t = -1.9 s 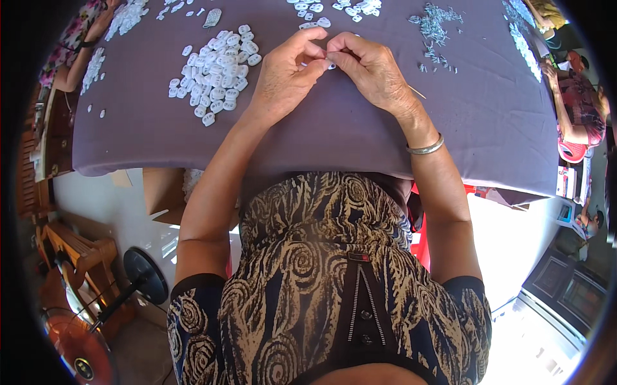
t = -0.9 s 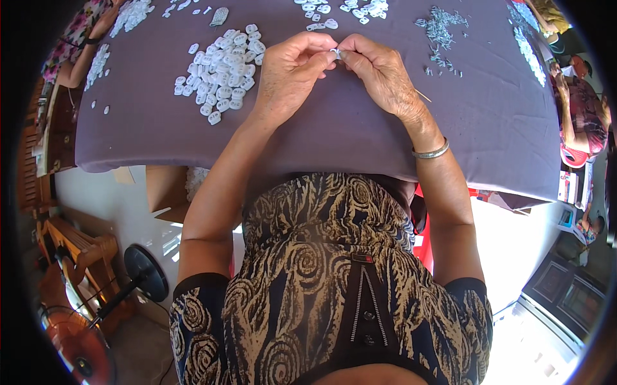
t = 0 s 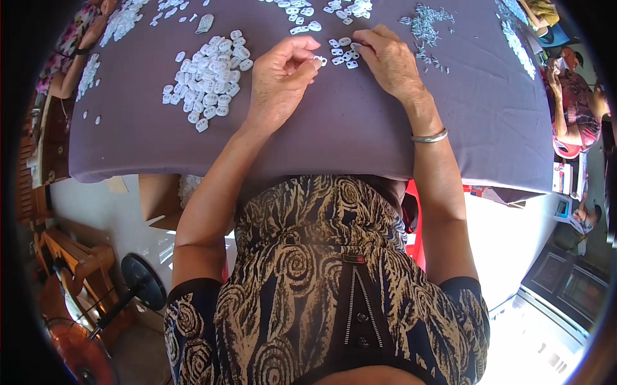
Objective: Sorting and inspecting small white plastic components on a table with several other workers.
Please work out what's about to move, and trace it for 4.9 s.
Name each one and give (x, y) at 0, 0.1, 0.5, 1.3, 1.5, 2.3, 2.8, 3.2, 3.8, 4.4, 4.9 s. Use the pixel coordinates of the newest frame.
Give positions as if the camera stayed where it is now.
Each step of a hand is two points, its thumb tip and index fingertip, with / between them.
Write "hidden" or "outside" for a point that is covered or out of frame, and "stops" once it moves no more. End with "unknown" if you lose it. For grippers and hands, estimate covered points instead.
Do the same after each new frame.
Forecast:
small white plastic insert: (321, 61) (322, 61) (318, 61) (314, 61) (315, 61) (326, 64) (331, 66) (331, 65) (330, 66) (332, 67) (292, 44)
left hand: (319, 62)/(318, 46) (320, 63)/(320, 48) (316, 62)/(315, 46) (311, 61)/(310, 46) (313, 62)/(312, 46) (324, 65)/(319, 44) (326, 69)/(324, 46) (327, 69)/(324, 45) (327, 67)/(319, 45) (328, 68)/(321, 46) (291, 47)/(280, 32)
right hand: (363, 45)/(360, 37) (362, 47)/(359, 38) (369, 59)/(376, 55) (431, 65)/(433, 65) (427, 68)/(431, 69) (343, 49)/(340, 47) (338, 55)/(331, 45) (338, 54)/(332, 44) (336, 55)/(328, 46) (340, 54)/(331, 43) (377, 24)/(373, 37)

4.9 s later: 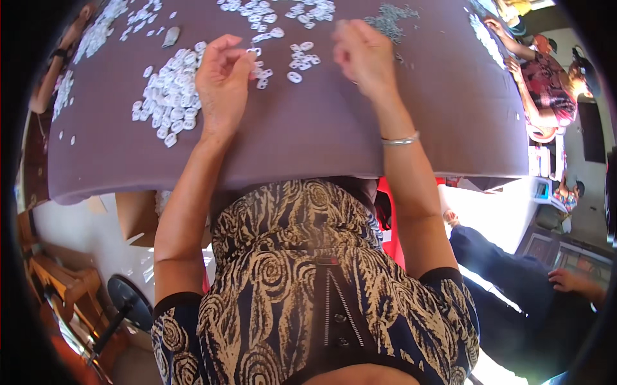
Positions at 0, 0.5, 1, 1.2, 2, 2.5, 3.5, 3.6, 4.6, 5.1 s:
small white plastic insert: (255, 52) (265, 57) (279, 63) (279, 64) (289, 72) (289, 72) (282, 67) (281, 67) hidden hidden
white oval plastic shell: hidden (307, 46) (307, 46) (306, 44) (294, 57) (291, 62) (286, 59) (286, 59) (286, 70) (282, 72)
small metal pin: hidden (264, 49) (279, 56) (278, 58) hidden hidden hidden hidden hidden hidden
left hand: (253, 55)/(242, 42) (264, 58)/(253, 46) (278, 66)/(270, 51) (277, 67)/(269, 52) (289, 73)/(277, 53) (289, 74)/(278, 53) (277, 65)/(276, 51) (276, 62)/(274, 51) (278, 67)/(279, 48) (275, 66)/(282, 48)
right hand: (338, 26)/(334, 39) (314, 38)/(309, 33) (313, 43)/(309, 37) (313, 41)/(308, 37) (297, 52)/(291, 51) (294, 57)/(288, 57) (285, 72)/(283, 54) (287, 70)/(283, 54) (276, 83)/(291, 68) (273, 83)/(290, 71)

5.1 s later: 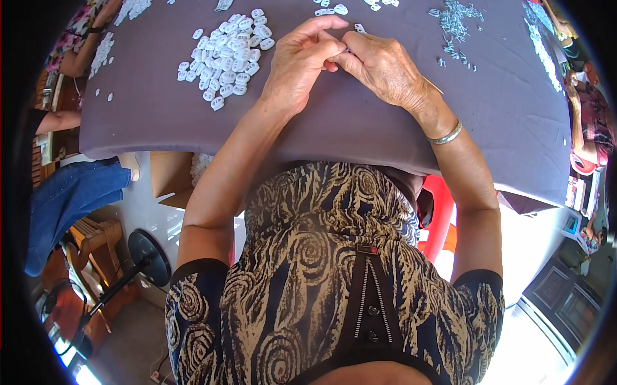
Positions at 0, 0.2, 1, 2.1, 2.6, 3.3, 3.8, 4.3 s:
white oval plastic shell: (346, 50) (315, 30) hidden hidden hidden hidden hidden hidden
small white plastic insert: hidden hidden hidden hidden (363, 49) (346, 36) stops
left hand: (340, 43)/(348, 26) (305, 25)/(313, 13) (298, 25)/(302, 18) (328, 48)/(332, 39) (363, 59)/(354, 34) (341, 35)/(344, 33) (346, 44)/(348, 34) (343, 43)/(345, 36)
right hand: (335, 60)/(353, 51) (361, 30)/(371, 24) (359, 58)/(363, 51) (382, 43)/(384, 41) (366, 41)/(366, 43) (356, 39)/(352, 38) stops

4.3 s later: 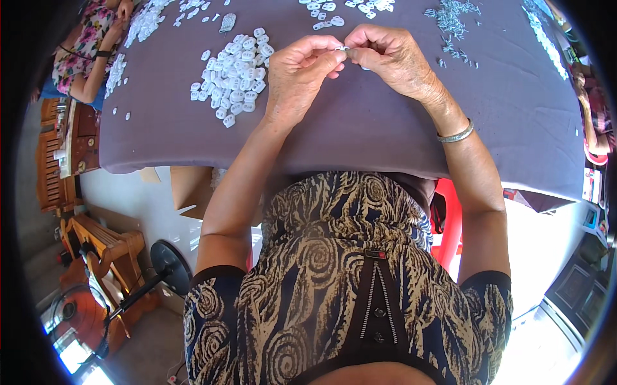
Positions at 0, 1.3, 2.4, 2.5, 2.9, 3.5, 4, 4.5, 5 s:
left hand: (340, 54)/(342, 47) (337, 53)/(332, 34) (339, 52)/(332, 34) (340, 52)/(334, 34) (339, 53)/(329, 34) (342, 54)/(332, 32) (343, 57)/(332, 34) (343, 57)/(327, 35) (338, 54)/(324, 33)
right hand: (350, 52)/(347, 51) (449, 61)/(450, 58) (447, 53)/(450, 58) (436, 44)/(436, 47) (348, 36)/(340, 36) (343, 39)/(340, 43) (343, 43)/(342, 47) (343, 47)/(347, 50) (375, 54)/(374, 52)

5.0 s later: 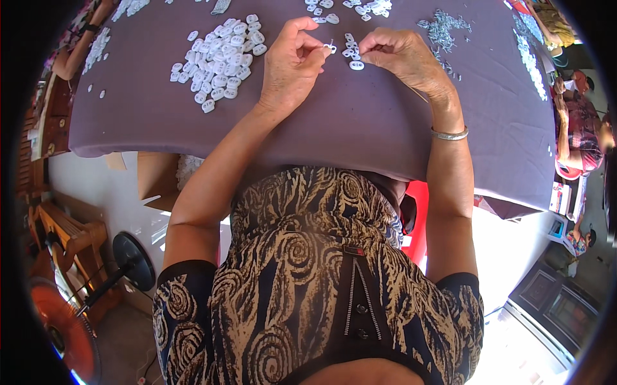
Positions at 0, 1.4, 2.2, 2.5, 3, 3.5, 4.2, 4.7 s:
white oval plastic shell: (357, 65) (375, 44) (344, 42) (346, 44) (345, 48) (341, 49) (342, 50) (338, 56)
small white plastic insert: (330, 49) (330, 49) (341, 58) (342, 58) (342, 59) (336, 57) hidden hidden
left hand: (329, 51)/(318, 28) (329, 51)/(320, 29) (339, 61)/(334, 35) (340, 62)/(334, 36) (340, 61)/(335, 35) (337, 57)/(333, 35) (336, 47)/(333, 32) (332, 51)/(333, 35)
right hand: (364, 55)/(363, 53) (379, 43)/(380, 37) (351, 39)/(344, 36) (352, 40)/(345, 37) (351, 43)/(344, 41) (344, 55)/(342, 47) (339, 59)/(339, 43) (330, 66)/(338, 50)

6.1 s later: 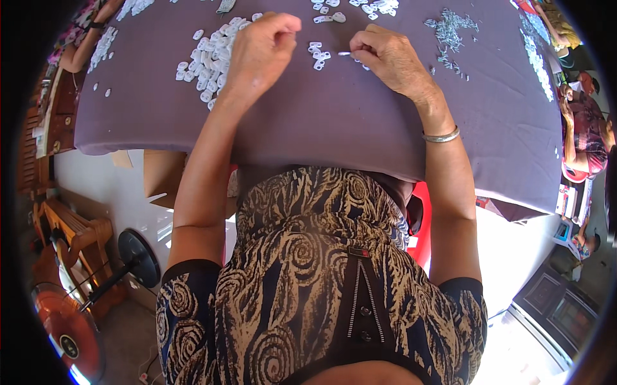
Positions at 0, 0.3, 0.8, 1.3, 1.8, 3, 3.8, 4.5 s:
small white plastic insert: hidden hidden hidden (357, 49) (343, 46) (325, 41) (323, 36) (347, 51)
white oval plastic shell: hidden hidden hidden hidden hidden hidden (341, 16) (370, 45)
left hand: (289, 34)/(296, 25) (317, 58)/(325, 40) (322, 59)/(335, 44) (349, 60)/(349, 39) (342, 51)/(342, 23) (324, 43)/(319, 24) (322, 38)/(313, 19) (344, 53)/(339, 33)
right hand: (357, 51)/(356, 45) (372, 51)/(371, 45) (375, 66)/(374, 62) (365, 40)/(357, 36) (353, 45)/(345, 43) (359, 39)/(357, 39) (349, 17)/(352, 12) (377, 45)/(374, 46)

